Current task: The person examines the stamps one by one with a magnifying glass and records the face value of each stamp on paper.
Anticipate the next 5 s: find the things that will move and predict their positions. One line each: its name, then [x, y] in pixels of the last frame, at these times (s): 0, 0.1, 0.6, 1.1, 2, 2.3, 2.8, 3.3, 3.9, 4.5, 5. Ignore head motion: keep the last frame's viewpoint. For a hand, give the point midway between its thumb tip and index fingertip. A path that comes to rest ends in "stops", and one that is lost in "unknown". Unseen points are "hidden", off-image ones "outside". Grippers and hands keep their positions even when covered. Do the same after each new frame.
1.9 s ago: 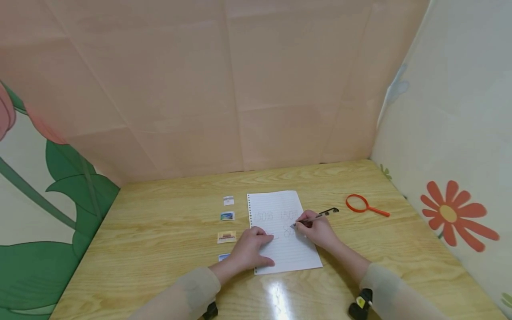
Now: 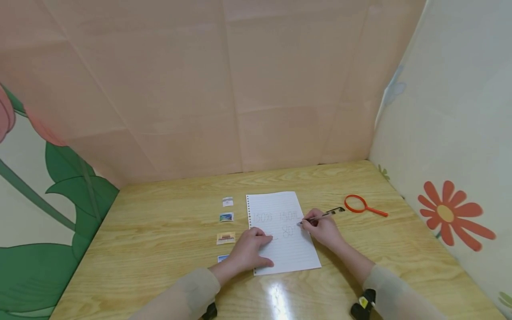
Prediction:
black and clear pen: [322, 216] [322, 216] [329, 218] [320, 220] [327, 222] [326, 223] [323, 219] [322, 222] [328, 221] [333, 225] [330, 233]
right hand: [314, 222] [314, 223] [318, 225] [312, 228] [318, 230] [317, 231] [314, 228] [314, 231] [316, 227] [319, 221] [326, 219]

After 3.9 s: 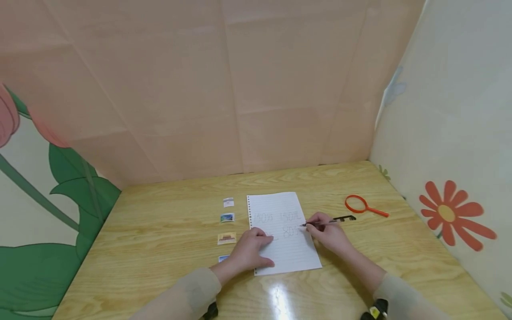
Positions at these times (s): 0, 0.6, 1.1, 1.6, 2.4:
black and clear pen: [329, 221] [333, 226] [331, 233] [327, 233] hidden
right hand: [317, 227] [320, 221] [326, 220] [335, 211] unknown

